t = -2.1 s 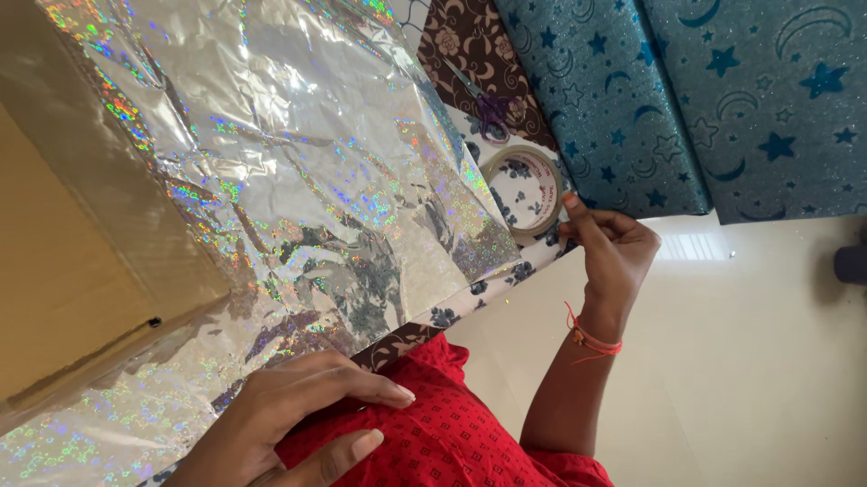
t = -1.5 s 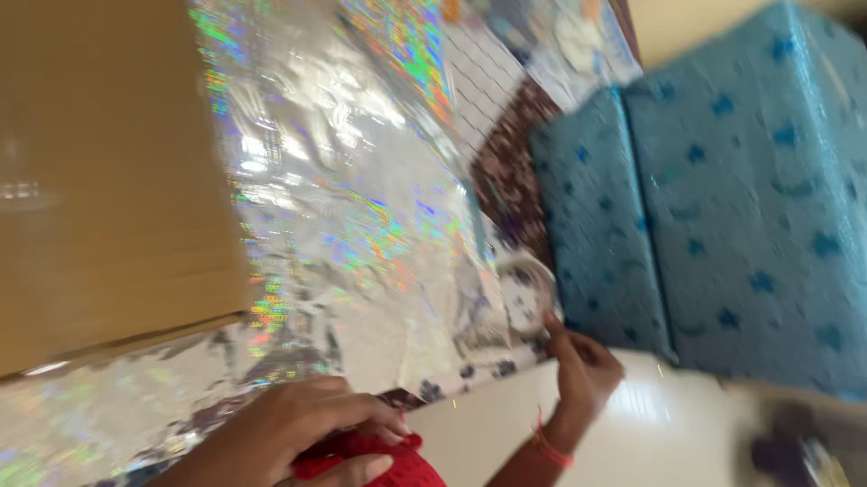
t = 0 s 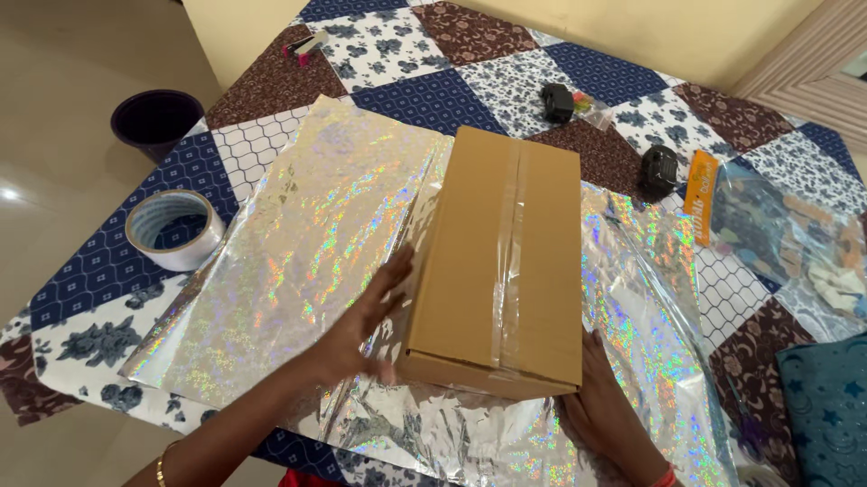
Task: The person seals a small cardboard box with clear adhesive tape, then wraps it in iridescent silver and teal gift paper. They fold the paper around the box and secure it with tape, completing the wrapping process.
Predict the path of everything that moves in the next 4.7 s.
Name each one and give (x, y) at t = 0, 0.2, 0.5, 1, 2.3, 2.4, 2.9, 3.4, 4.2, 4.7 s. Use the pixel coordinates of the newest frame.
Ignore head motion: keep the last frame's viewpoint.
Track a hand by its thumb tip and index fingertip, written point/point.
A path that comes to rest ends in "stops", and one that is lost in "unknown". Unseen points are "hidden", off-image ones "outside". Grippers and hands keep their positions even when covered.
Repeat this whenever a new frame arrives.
brown cardboard box: (499, 264) (510, 261) (519, 271) (525, 268) (466, 281) (466, 282) (460, 286) (454, 284) (466, 294) (466, 294)
iridescent silver and teal gift paper: (393, 291) (393, 291) (393, 291) (393, 291) (393, 291) (393, 291) (393, 291) (437, 342) (497, 388) (547, 306)
left hand: (392, 377)/(400, 251) (447, 434)/(417, 259) (471, 400)/(429, 261) (479, 385)/(455, 279) (411, 409)/(387, 300) (411, 407)/(386, 296) (318, 377)/(306, 302) (265, 342)/(237, 343) (350, 418)/(367, 337) (363, 421)/(382, 344)
right hand: (558, 377)/(549, 340) (567, 385)/(560, 349) (572, 391)/(566, 355) (586, 395)/(585, 353) (607, 373)/(610, 323) (595, 364)/(605, 309) (477, 442)/(508, 294) (475, 439)/(507, 301) (412, 129)/(429, 125) (348, 141)/(367, 120)

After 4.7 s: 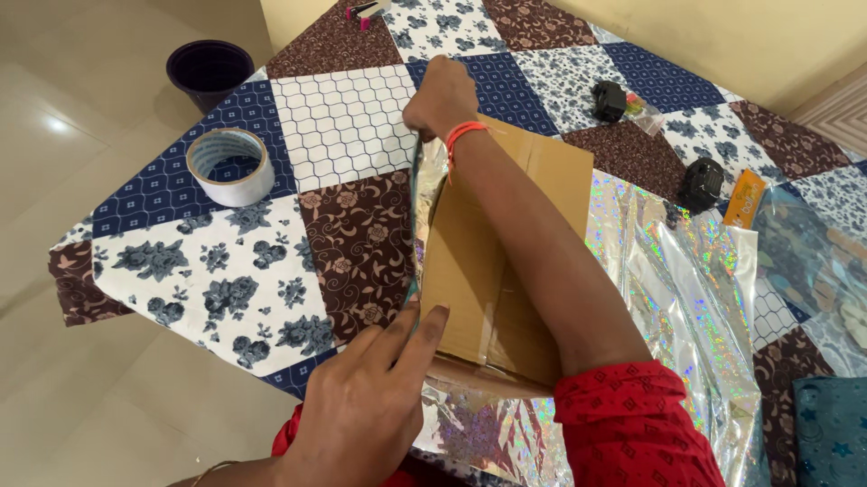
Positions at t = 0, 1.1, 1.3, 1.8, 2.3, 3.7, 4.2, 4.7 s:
iridescent silver and teal gift paper: (616, 298) (619, 319) (614, 308) (606, 310) (594, 324) (474, 305) (575, 312) (613, 326)
left hand: (399, 378)/(434, 307) (428, 428)/(425, 403) (420, 425)/(429, 408) (392, 299)/(406, 275) (363, 161)/(408, 140) (316, 210)/(355, 166) (354, 256)/(381, 222) (432, 436)/(460, 341)
right hand: (413, 111)/(435, 93) (522, 99)/(526, 107) (533, 94)/(534, 103) (531, 96)/(536, 104) (480, 76)/(484, 83) (757, 389)/(761, 384) (833, 376)/(843, 349) (704, 212)/(718, 162)

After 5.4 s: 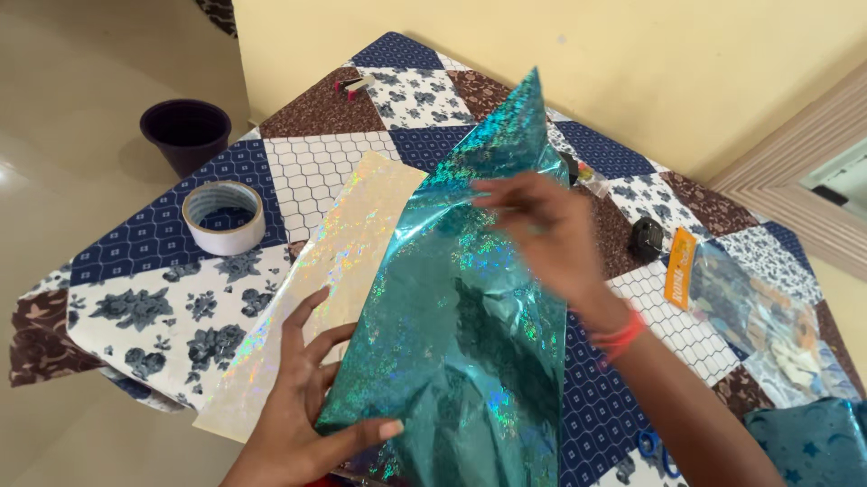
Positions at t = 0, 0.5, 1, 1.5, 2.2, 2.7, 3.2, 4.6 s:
iridescent silver and teal gift paper: (454, 311) (454, 324) (448, 326) (453, 332) (459, 329) (453, 330) (465, 324) (473, 342)
left hand: (388, 419)/(326, 291) (397, 420)/(356, 302) (387, 415)/(380, 342) (389, 414)/(402, 375) (427, 370)/(423, 312) (457, 391)/(453, 352) (446, 381)/(433, 324) (461, 237)/(508, 243)
right hand: (504, 217)/(492, 202) (473, 204)/(468, 197) (452, 208)/(456, 211) (454, 223)/(455, 218) (447, 233)/(447, 224) (439, 227)/(442, 215) (527, 355)/(525, 312) outside/(568, 440)

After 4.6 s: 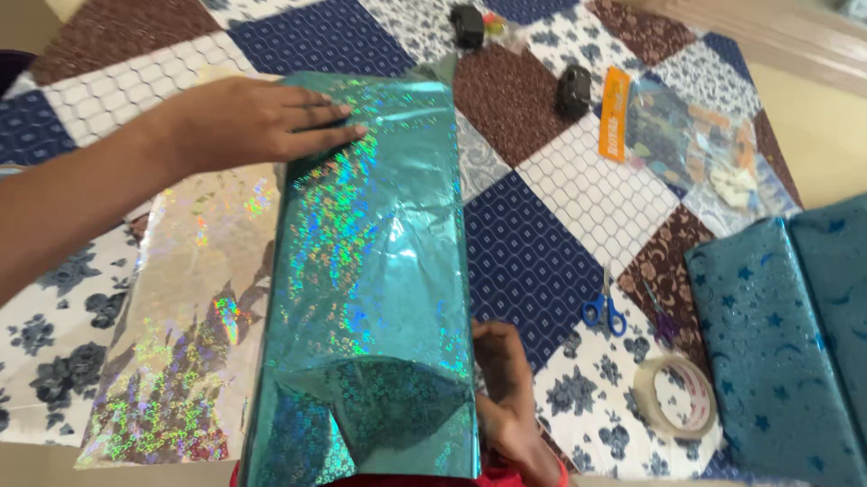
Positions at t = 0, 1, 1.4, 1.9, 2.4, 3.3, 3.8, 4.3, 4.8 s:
brown cardboard box: hidden hidden hidden hidden (412, 252) (387, 257) (345, 226) (324, 219) (369, 238)
iridescent silver and teal gift paper: (345, 264) (348, 266) (361, 262) (398, 253) (423, 228) (391, 221) (388, 214) (387, 214) (379, 209)
left hand: (295, 137)/(357, 129) (304, 148)/(375, 166) (293, 146)/(374, 165) (326, 150)/(396, 150) (344, 153)/(397, 131) (168, 223)/(136, 193) (155, 212)/(128, 213) (166, 221)/(143, 225) (232, 330)/(181, 290)
right hand: (459, 386)/(475, 331) (411, 390)/(466, 311) (416, 436)/(473, 336) (523, 314)/(536, 259) (552, 173)/(555, 156) (386, 205)/(387, 149) (351, 198)/(372, 148) (341, 198)/(366, 148) (384, 214)/(395, 164)

